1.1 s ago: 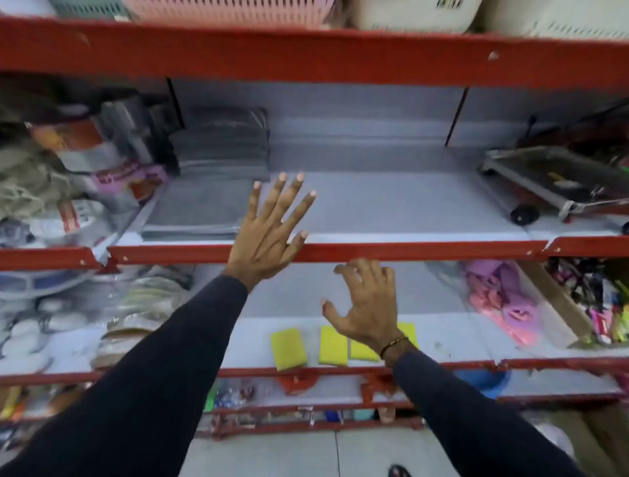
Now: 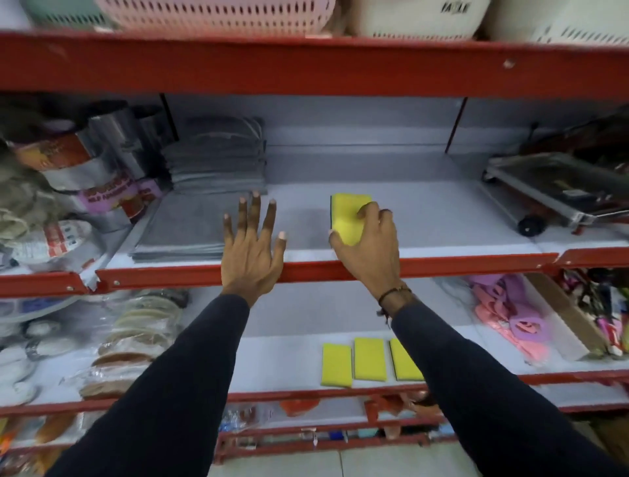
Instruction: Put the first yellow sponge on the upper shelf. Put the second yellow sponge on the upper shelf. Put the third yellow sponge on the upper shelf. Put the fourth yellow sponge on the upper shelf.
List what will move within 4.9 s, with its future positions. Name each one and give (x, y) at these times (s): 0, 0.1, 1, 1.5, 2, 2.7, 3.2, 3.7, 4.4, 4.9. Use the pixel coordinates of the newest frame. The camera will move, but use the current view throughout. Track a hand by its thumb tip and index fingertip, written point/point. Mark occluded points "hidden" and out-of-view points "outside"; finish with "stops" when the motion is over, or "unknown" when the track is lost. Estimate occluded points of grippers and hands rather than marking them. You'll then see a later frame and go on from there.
yellow sponge: (350, 217) (340, 232) (341, 241) stops
yellow sponge: (337, 365) (337, 365) (302, 359) (365, 236) (387, 242) stops
yellow sponge: (370, 359) (370, 359) (370, 359) (370, 359) (370, 359) (329, 341) (427, 228) (431, 240) stops
yellow sponge: (405, 361) (405, 361) (405, 361) (405, 361) (405, 361) (405, 361) (405, 361) (407, 356) (426, 293) (476, 238)
left hand: (280, 233)/(266, 199) (280, 236)/(268, 202) (281, 243)/(281, 202) (280, 246)/(281, 206) (281, 245)/(280, 205) (281, 242)/(281, 202) (281, 245)/(282, 205) (280, 244)/(279, 205) (282, 244)/(282, 203) (311, 246)/(306, 218)
right hand: (334, 236)/(361, 219) (326, 243)/(356, 225) (303, 379)/(305, 354) (362, 251)/(370, 231) (397, 271)/(400, 279) (331, 355)/(336, 339) (420, 234)/(431, 226) (394, 342)/(410, 329) (429, 315)/(426, 288) (466, 245)/(474, 244)

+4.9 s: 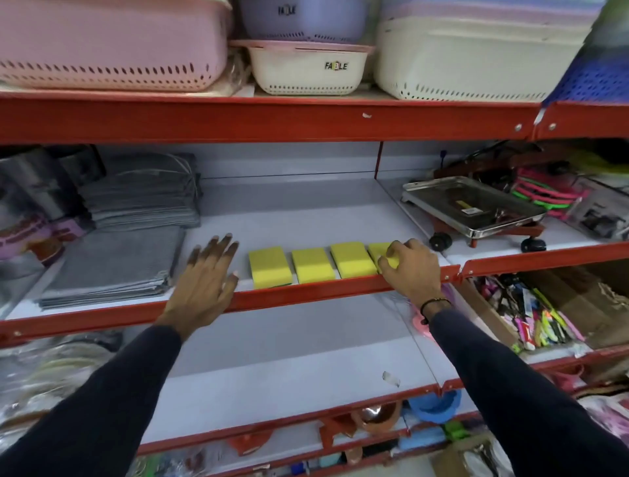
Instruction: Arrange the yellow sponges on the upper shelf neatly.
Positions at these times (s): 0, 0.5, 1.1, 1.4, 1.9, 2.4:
yellow sponge: (353, 259) (353, 259) (353, 260) (337, 264) stops
yellow sponge: (385, 256) (388, 259) (388, 259) (388, 259) (386, 260) (372, 261)
left hand: (235, 274)/(232, 246) (289, 312)/(276, 271) (283, 313)/(277, 279) (282, 317)/(276, 280) (284, 318)/(277, 281) (287, 314)/(275, 275)
right hand: (381, 262)/(391, 260) (305, 290)/(310, 261) (312, 284)/(323, 247) (308, 297)/(314, 261) (347, 278)/(362, 251) (324, 294)/(338, 258)

